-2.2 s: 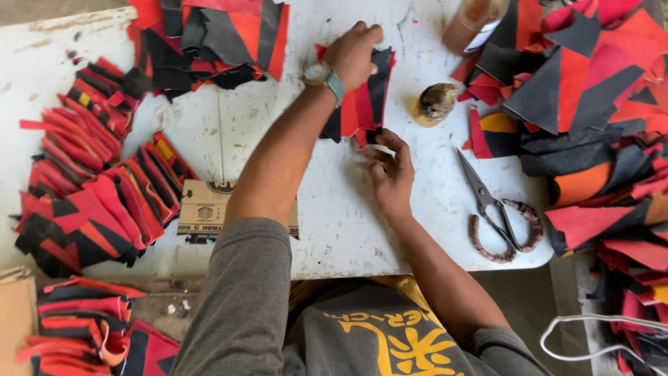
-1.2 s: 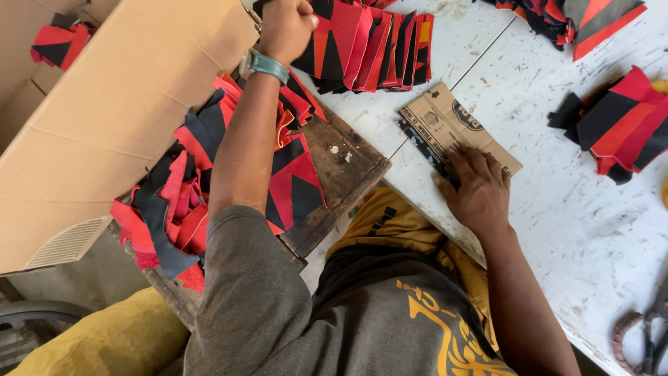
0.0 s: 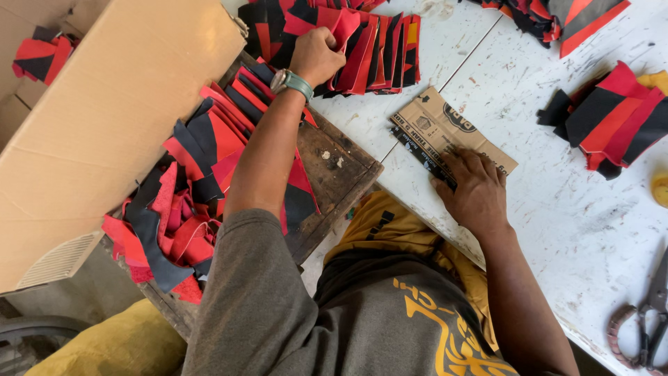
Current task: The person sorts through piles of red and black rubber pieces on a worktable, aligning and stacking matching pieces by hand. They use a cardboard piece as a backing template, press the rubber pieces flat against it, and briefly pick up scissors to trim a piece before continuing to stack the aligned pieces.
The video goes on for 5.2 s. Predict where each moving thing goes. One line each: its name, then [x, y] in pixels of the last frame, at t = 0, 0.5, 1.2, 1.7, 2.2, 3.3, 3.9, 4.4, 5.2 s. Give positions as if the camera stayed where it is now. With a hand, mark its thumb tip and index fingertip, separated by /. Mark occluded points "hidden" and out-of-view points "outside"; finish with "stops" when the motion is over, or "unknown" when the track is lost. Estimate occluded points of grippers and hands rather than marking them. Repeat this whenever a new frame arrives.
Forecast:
red, black and orange patchwork rubber piece: hidden hidden hidden [600, 161] [547, 164] stops
tapered red rubber piece: [342, 27] [344, 27] [473, 22] [596, 184] [589, 223] [522, 230] [513, 224] [520, 223] [537, 226]
black rubber piece with orange stripe: hidden hidden [442, 84] [565, 214] [556, 255] [554, 256] [560, 264] [555, 259] [569, 267]
left hand: [354, 48]/[339, 37] [340, 46]/[338, 34] [426, 69]/[417, 64] [537, 192]/[532, 168] [555, 215]/[558, 218] [531, 226]/[548, 194] [533, 218]/[546, 205] [532, 215]/[548, 197] [547, 218]/[577, 194]
right hand: [435, 182]/[447, 155] [342, 120]/[353, 68] [478, 96]/[474, 79] [582, 207]/[596, 192] [576, 245]/[575, 224] [566, 255]/[598, 248] [574, 259]/[599, 245] [568, 254]/[595, 240] [583, 242]/[592, 228]

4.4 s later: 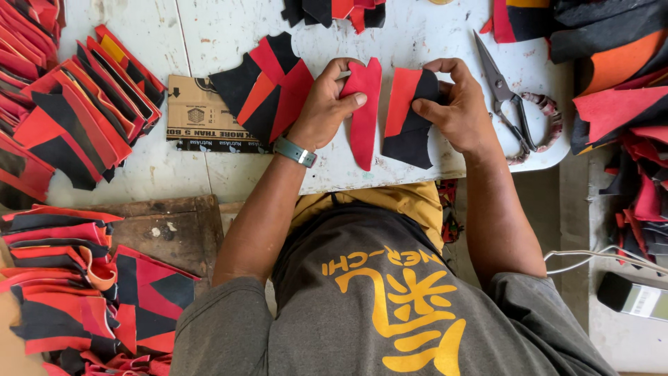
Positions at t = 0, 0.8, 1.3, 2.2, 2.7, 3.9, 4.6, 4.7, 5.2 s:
tapered red rubber piece: [363, 111] [364, 111] [371, 107] [371, 110] [377, 108] [378, 117] [377, 112] [378, 110] [376, 116]
black rubber piece with orange stripe: [410, 116] [418, 118] [414, 117] [409, 100] [412, 115] [418, 120] [413, 117] [413, 117] [410, 125]
left hand: [365, 96]/[363, 67] [368, 94]/[365, 55] [371, 95]/[370, 61] [309, 82]/[278, 46] [392, 80]/[378, 66] [379, 98]/[386, 66] [387, 89]/[389, 65] [391, 83]/[389, 65] [388, 82]/[386, 68]
right hand: [414, 104]/[424, 70] [407, 90]/[408, 68] [403, 91]/[410, 71] [383, 145]/[382, 113] [401, 132]/[411, 91] [418, 83]/[425, 75] [411, 85]/[419, 70] [410, 87]/[415, 70] [410, 87]/[411, 81]

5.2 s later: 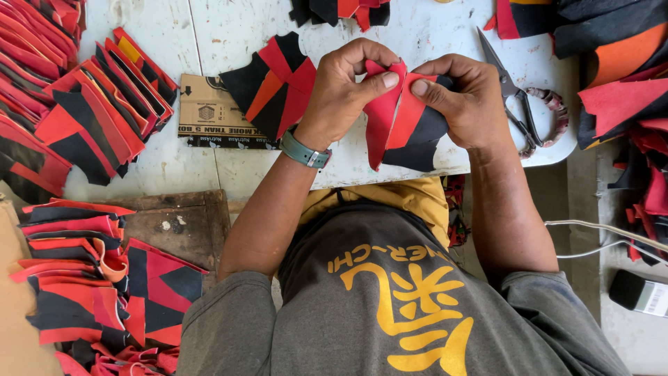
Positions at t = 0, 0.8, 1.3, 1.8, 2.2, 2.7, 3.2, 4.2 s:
tapered red rubber piece: [382, 112] [373, 106] [376, 120] [380, 106] [381, 97] [379, 98] [379, 104] [380, 85]
black rubber piece with orange stripe: [416, 121] [411, 112] [419, 122] [421, 117] [424, 109] [432, 101] [431, 101] [434, 80]
left hand: [394, 78]/[392, 65] [384, 105]/[388, 94] [388, 106]/[394, 88] [396, 99]/[389, 79] [393, 77]/[387, 69] [392, 102]/[392, 85] [395, 103]/[390, 65] [390, 99]/[388, 71]
right hand: [416, 84]/[417, 78] [419, 98]/[418, 69] [420, 103]/[415, 93] [411, 100]/[421, 99] [410, 97]/[415, 85] [428, 104]/[420, 88] [417, 107]/[419, 86] [413, 90]/[419, 71]

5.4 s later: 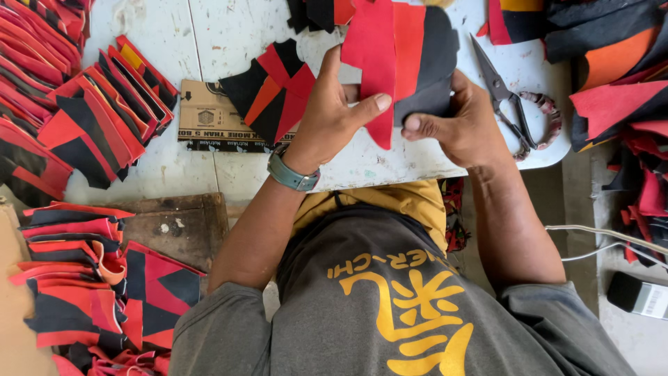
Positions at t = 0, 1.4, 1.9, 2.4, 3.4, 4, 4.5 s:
tapered red rubber piece: [373, 65] [377, 68] [376, 65] [378, 75] [385, 119] [380, 105] [379, 117]
black rubber piece with orange stripe: [424, 63] [436, 65] [429, 65] [437, 72] [431, 108] [419, 109] [407, 105]
left hand: [386, 97]/[362, 35] [388, 115]/[363, 49] [392, 100]/[389, 80] [388, 103]/[385, 91] [393, 104]/[387, 103] [387, 106]/[383, 108] [381, 123]/[376, 80]
right hand: [407, 120]/[414, 73] [401, 113]/[414, 88] [412, 100]/[404, 87] [401, 108]/[399, 99] [409, 106]/[407, 100] [401, 104]/[409, 105] [416, 110]/[414, 105]

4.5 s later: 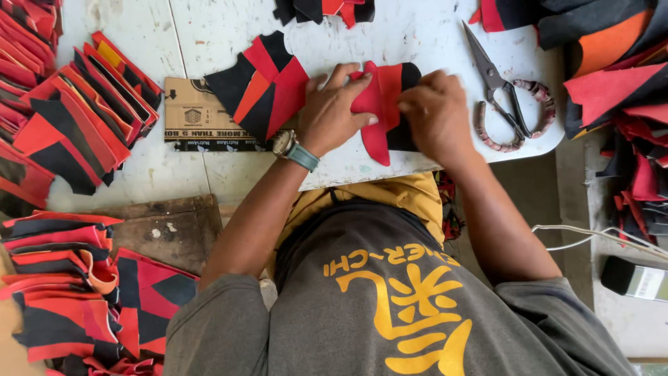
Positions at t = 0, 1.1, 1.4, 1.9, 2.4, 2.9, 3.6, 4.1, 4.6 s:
printed cardboard template: [212, 116] [212, 116] [212, 116] [212, 116] [212, 116] [212, 116] [282, 145] [296, 165] [353, 194]
red, black and orange patchwork rubber piece: [258, 85] [258, 85] [258, 85] [258, 85] [258, 85] [259, 89] [281, 81] [299, 89] [313, 85]
tapered red rubber piece: [371, 110] [334, 108] [330, 107] [341, 105] stops
black rubber piece with orange stripe: [399, 96] [359, 116] [353, 85] [375, 99] stops
left hand: [372, 116]/[366, 72] [383, 127]/[365, 54] [382, 125]/[369, 74] [372, 121]/[367, 86] [373, 115]/[368, 80] [276, 55]/[245, 15] [250, 88]/[240, 78] [273, 95]/[266, 97] [286, 99]/[278, 98]
right hand: [408, 101]/[406, 96] [395, 86]/[392, 82] [391, 109]/[396, 82] [373, 108]/[377, 73] [375, 110]/[378, 79] [389, 143]/[395, 108] [311, 193]/[315, 160] [362, 193]/[355, 178] [423, 199]/[419, 172]

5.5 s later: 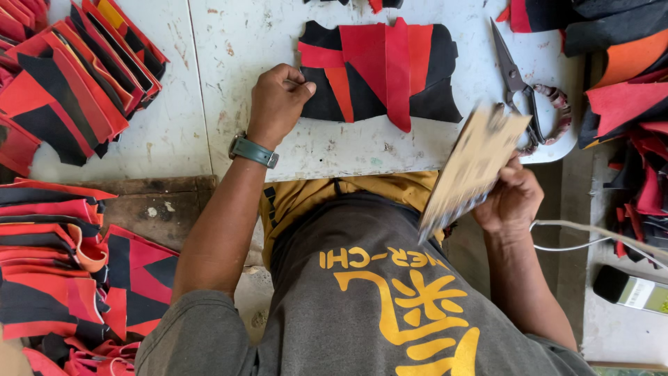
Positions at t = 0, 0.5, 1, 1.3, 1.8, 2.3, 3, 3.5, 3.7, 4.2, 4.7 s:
printed cardboard template: [473, 169] [404, 48] [381, 67] [382, 72] [377, 70] [377, 72] [377, 71] [373, 70] [375, 70] [375, 71] [381, 73]
red, black and orange patchwork rubber piece: [342, 71] [329, 34] stops
left hand: [312, 85]/[302, 83] [266, 45]/[271, 36] [314, 96]/[300, 76] [310, 97]/[300, 82] [317, 95]/[304, 66] [322, 101]/[308, 67] [322, 105]/[323, 76] [327, 107]/[299, 46] [327, 109]/[312, 67] [329, 109]/[317, 70] [338, 100]/[344, 93]
right hand: [509, 170]/[497, 134] [486, 78]/[497, 59] [438, 92]/[457, 74] [438, 99]/[456, 70] [446, 90]/[462, 60] [448, 90]/[464, 61] [451, 96]/[464, 65] [452, 97]/[464, 68] [453, 96]/[468, 69] [456, 96]/[469, 69] [451, 102]/[474, 68]

